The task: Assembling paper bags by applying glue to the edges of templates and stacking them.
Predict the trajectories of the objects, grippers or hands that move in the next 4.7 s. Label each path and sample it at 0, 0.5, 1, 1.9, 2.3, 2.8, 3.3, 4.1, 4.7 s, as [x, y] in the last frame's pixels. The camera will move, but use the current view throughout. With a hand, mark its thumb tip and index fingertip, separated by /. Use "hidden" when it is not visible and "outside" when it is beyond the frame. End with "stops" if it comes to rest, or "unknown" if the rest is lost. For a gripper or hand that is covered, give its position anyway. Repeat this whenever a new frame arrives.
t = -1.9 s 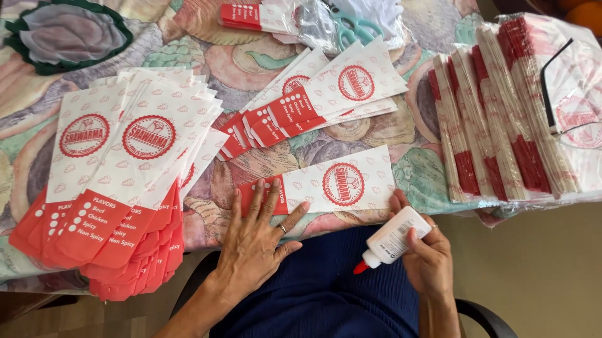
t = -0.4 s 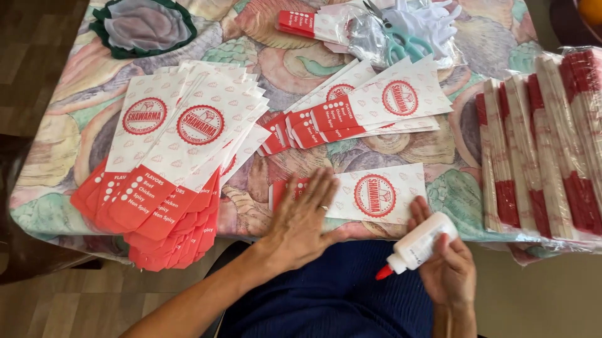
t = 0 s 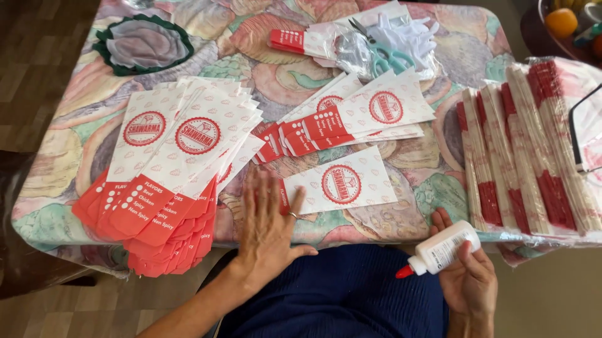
white glue bottle with red tip: [442, 249] [450, 252] [447, 251] [510, 250] [523, 257] [504, 241] [460, 224] [345, 218] [344, 263]
red and white shawarma paper bag: [325, 187] [241, 181] [178, 163] stops
red and white shawarma paper bag: [369, 113] [369, 113] [369, 113] [355, 200] [355, 201] [357, 201] [350, 199] [342, 194] [351, 201]
left hand: [319, 254]/[303, 185] [224, 179]/[224, 182] [303, 138]/[300, 137] [315, 225]/[319, 216] [312, 228]/[315, 219] [309, 214]/[304, 214] [302, 203]/[301, 202] [311, 199]/[303, 202] [312, 258]/[324, 228]
right hand: [465, 242]/[447, 220] [474, 245]/[452, 224] [471, 244]/[451, 221] [531, 255]/[540, 252] [529, 264]/[554, 271] [508, 243]/[532, 254] [462, 226]/[482, 229] [357, 223]/[368, 212] [353, 262]/[348, 246]

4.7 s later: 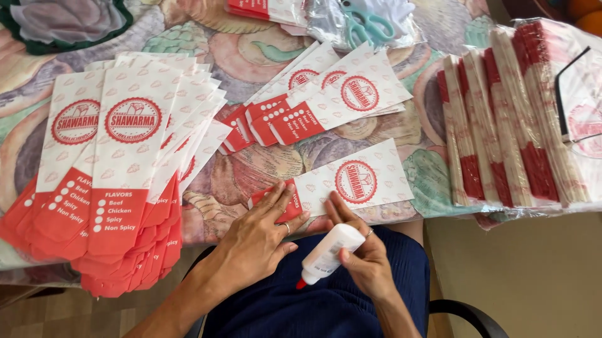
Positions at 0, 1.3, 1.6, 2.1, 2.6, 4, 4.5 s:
white glue bottle with red tip: [330, 253] [438, 228] [436, 226] [430, 226] [442, 224] [461, 179] [414, 175]
red and white shawarma paper bag: [334, 186] [306, 193] [136, 151] [123, 157] stops
red and white shawarma paper bag: [340, 101] [340, 101] [340, 101] [340, 98] [327, 175] stops
left hand: [295, 248]/[306, 215] [264, 197]/[261, 184] [115, 160]/[97, 158] [324, 144]/[319, 122] [293, 217]/[296, 203] [290, 192]/[282, 197] [282, 188]/[274, 189]
right hand: [339, 253]/[333, 235] [455, 227]/[452, 201] [452, 224]/[443, 208] [450, 223]/[443, 199] [463, 219]/[448, 200] [465, 177]/[483, 186] [417, 178]/[436, 175]

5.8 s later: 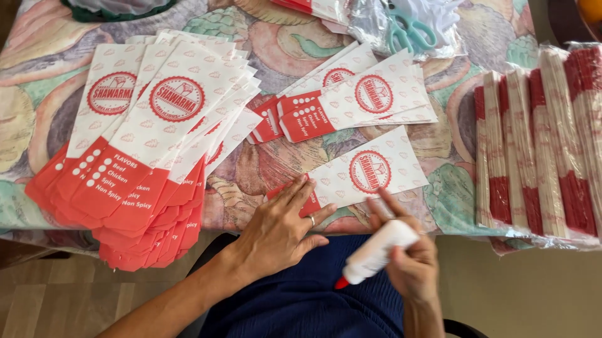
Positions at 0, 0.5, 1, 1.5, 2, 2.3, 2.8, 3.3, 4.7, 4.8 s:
white glue bottle with red tip: [378, 252] [423, 225] [424, 222] [451, 225] [448, 226] [451, 227] [457, 239] [449, 245] [488, 233] [480, 229]
red and white shawarma paper bag: [350, 178] [349, 179] [348, 178] [207, 132] [155, 136] stops
red and white shawarma paper bag: [355, 102] [355, 102] [355, 102] [355, 102] [355, 102] [345, 110] [343, 182] stops
left hand: [328, 242]/[337, 206] [296, 243]/[316, 208] [340, 240]/[352, 196] [179, 130]/[159, 118] [300, 135]/[304, 137] [315, 151]/[319, 139] [293, 205]/[306, 196] [291, 201]/[302, 197] [310, 181]/[299, 179] [309, 179]/[299, 177]
right hand: [391, 249]/[385, 229] [440, 217]/[426, 188] [440, 216]/[429, 188] [471, 222]/[464, 195] [469, 221]/[461, 196] [471, 221]/[464, 194] [485, 235]/[460, 209] [470, 239]/[453, 214] [493, 236]/[513, 239] [484, 229]/[495, 237]

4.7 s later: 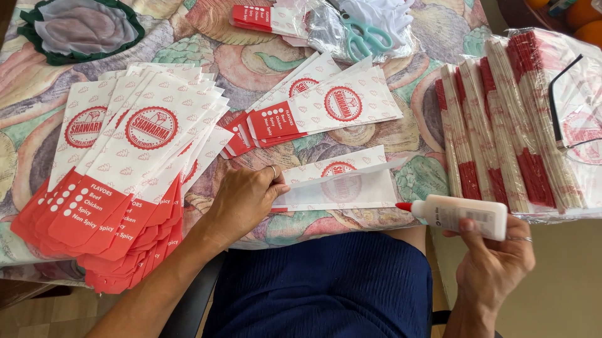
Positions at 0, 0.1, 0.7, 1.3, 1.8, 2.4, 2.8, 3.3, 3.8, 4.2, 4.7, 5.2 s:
white glue bottle with red tip: [461, 216] [453, 214] [354, 206] [334, 198] [330, 249] [387, 241] [420, 237] [417, 237] [415, 239] [438, 238] [480, 213] [427, 197]
red and white shawarma paper bag: [325, 185] [323, 184] [320, 181] [317, 177] [317, 188] [319, 187] [301, 216] [152, 161] [142, 164] stops
red and white shawarma paper bag: [325, 109] [325, 109] [325, 109] [325, 109] [325, 109] [325, 109] [325, 109] [325, 109] [326, 115] [329, 179] stops
left hand: [287, 187]/[277, 186] [286, 185]/[276, 184] [284, 175]/[276, 180] [287, 184]/[279, 180] [284, 233]/[288, 214] [260, 232]/[248, 213] [281, 233]/[283, 212] [92, 166]/[109, 150] [304, 140]/[304, 119] [299, 211]/[304, 193] [292, 196]/[291, 190] [288, 182]/[291, 184]
right hand: [465, 218]/[485, 219] [456, 213]/[469, 220] [358, 209]/[372, 202] [348, 201]/[361, 189] [344, 245]/[342, 228] [402, 240]/[403, 223] [440, 235]/[441, 221] [432, 236]/[438, 229] [432, 237]/[439, 238] [463, 237]/[452, 220] [490, 211]/[497, 227] [431, 196]/[451, 196]

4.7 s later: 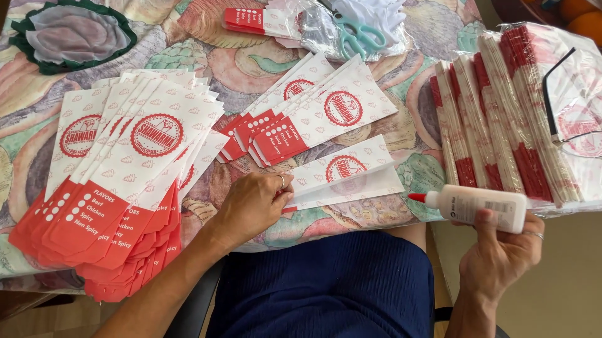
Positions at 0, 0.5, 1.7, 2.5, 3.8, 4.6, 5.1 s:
white glue bottle with red tip: [477, 207] [423, 193] [339, 248] [392, 228] [421, 224] [430, 224] [412, 164]
red and white shawarma paper bag: [329, 181] [330, 179] [323, 182] [324, 180] [126, 172] stops
red and white shawarma paper bag: [325, 115] [325, 115] [325, 115] [325, 115] [326, 115] [325, 180] [317, 187]
left hand: [289, 196]/[287, 190] [285, 182]/[288, 184] [306, 215]/[317, 194] [292, 251]/[254, 192] [309, 148]/[305, 119] [281, 211]/[291, 204] [281, 223]/[284, 225]
right hand: [486, 205]/[494, 221] [427, 192]/[447, 191] [356, 243]/[353, 230] [409, 219]/[407, 200] [440, 218]/[433, 196] [450, 216]/[442, 193] [428, 143]/[395, 140]

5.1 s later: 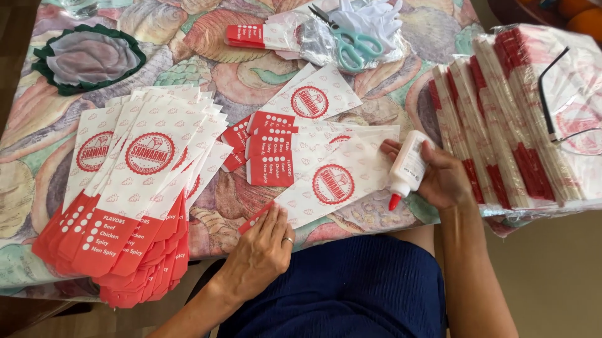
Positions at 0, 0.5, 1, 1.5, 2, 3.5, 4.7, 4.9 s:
white glue bottle with red tip: [408, 166] [431, 174] [485, 220] [478, 229] [472, 231] [427, 171] stops
red and white shawarma paper bag: [315, 192] [316, 193] [317, 194] [315, 195] [321, 207] [324, 196] [316, 181] [316, 181]
bunch of shawarma bag templates: [318, 150] [318, 150] [318, 150] [318, 150] [318, 150] [325, 151] [277, 72] [254, 67]
left hand: [281, 228]/[284, 230] [276, 233]/[288, 220] [278, 218]/[277, 223] [288, 226]/[282, 225] [281, 211]/[276, 215] [336, 141]/[330, 120] [259, 48]/[252, 64] [236, 51]/[247, 56]
right hand: [424, 145]/[393, 143] [456, 161]/[428, 141] [498, 227]/[514, 221] [495, 233]/[502, 236] [490, 233]/[493, 230] [361, 220]/[365, 214] [337, 145]/[337, 133] [310, 122]/[307, 120]

